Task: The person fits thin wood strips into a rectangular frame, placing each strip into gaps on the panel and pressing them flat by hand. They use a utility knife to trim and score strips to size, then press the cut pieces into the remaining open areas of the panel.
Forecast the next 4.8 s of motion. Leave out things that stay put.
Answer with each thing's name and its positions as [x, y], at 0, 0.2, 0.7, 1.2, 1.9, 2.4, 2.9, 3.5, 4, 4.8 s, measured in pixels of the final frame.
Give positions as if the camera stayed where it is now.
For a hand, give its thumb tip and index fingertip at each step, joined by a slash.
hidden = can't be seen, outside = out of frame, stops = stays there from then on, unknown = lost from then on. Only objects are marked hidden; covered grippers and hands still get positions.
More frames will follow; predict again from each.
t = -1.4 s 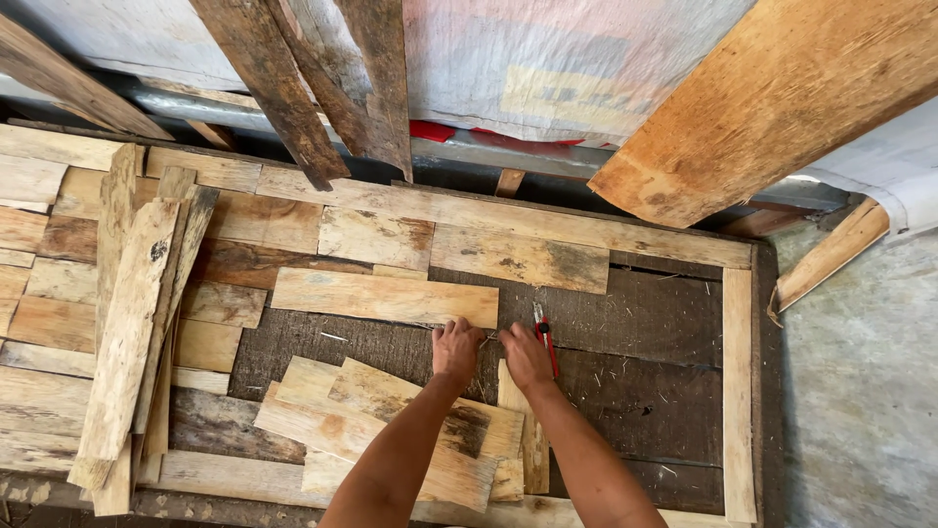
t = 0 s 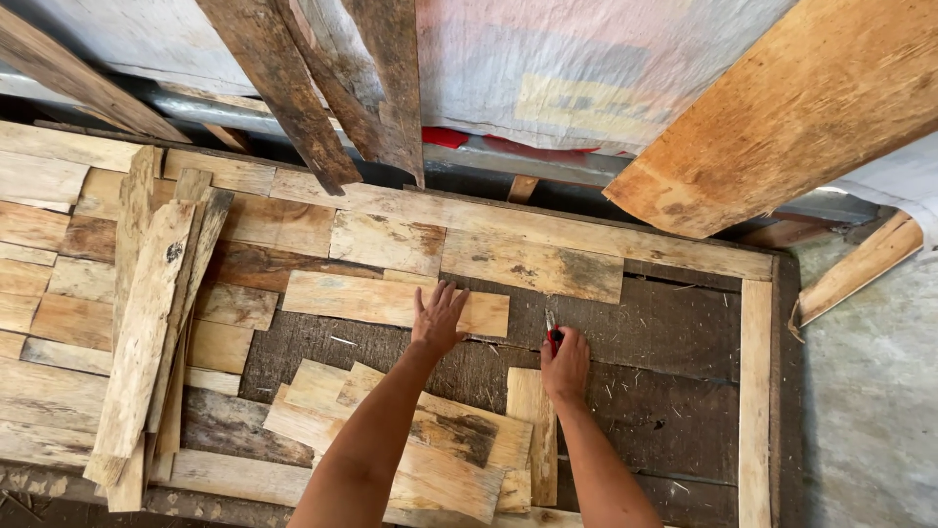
long pale wood strip: [396, 304] [396, 306] [394, 318] [402, 341] [518, 348] [532, 342] [523, 352] [526, 351] stops
red utility knife: [554, 336] [556, 336] [556, 338] [567, 337] [519, 332] [530, 321] [548, 310] [557, 304] [565, 318] [561, 318]
left hand: [464, 338]/[465, 287] [460, 339]/[467, 289] [463, 339]/[461, 296] [474, 287]/[473, 291] [457, 309]/[454, 312] [465, 315]/[464, 319] [460, 328]/[457, 333] [463, 329]/[460, 347] [496, 315]/[491, 289] [495, 312]/[489, 272]
right hand: [545, 343]/[563, 331] [547, 340]/[564, 329] [546, 338]/[566, 328] [554, 327]/[568, 324] [488, 360]/[522, 323] [504, 357]/[528, 302] [543, 315]/[549, 294] [552, 305]/[562, 296] [557, 317]/[572, 308] [553, 317]/[569, 308]

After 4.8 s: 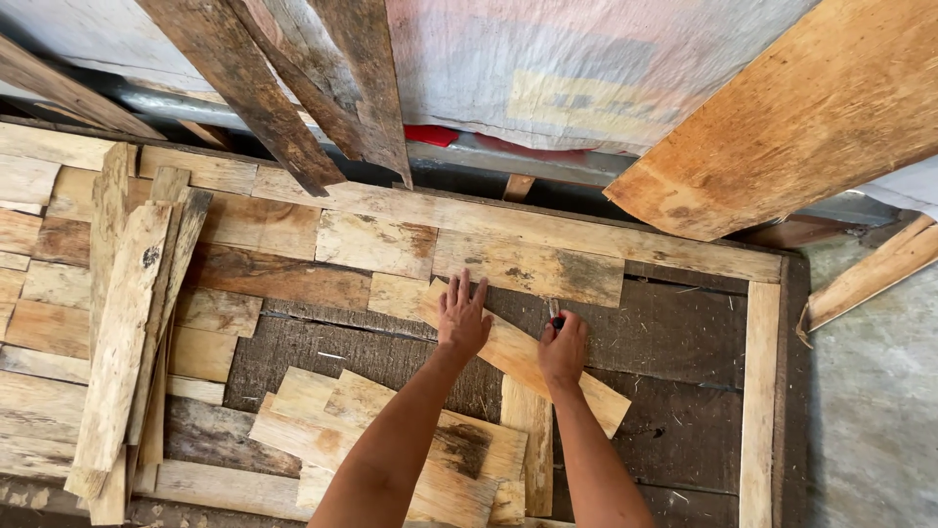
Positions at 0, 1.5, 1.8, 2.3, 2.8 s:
red utility knife: [557, 323] [547, 321] [547, 322] [536, 324] [549, 316]
right hand: [548, 323]/[566, 313] [539, 326]/[553, 313] [539, 325]/[554, 314] [530, 331]/[541, 317] [554, 330]/[550, 307]

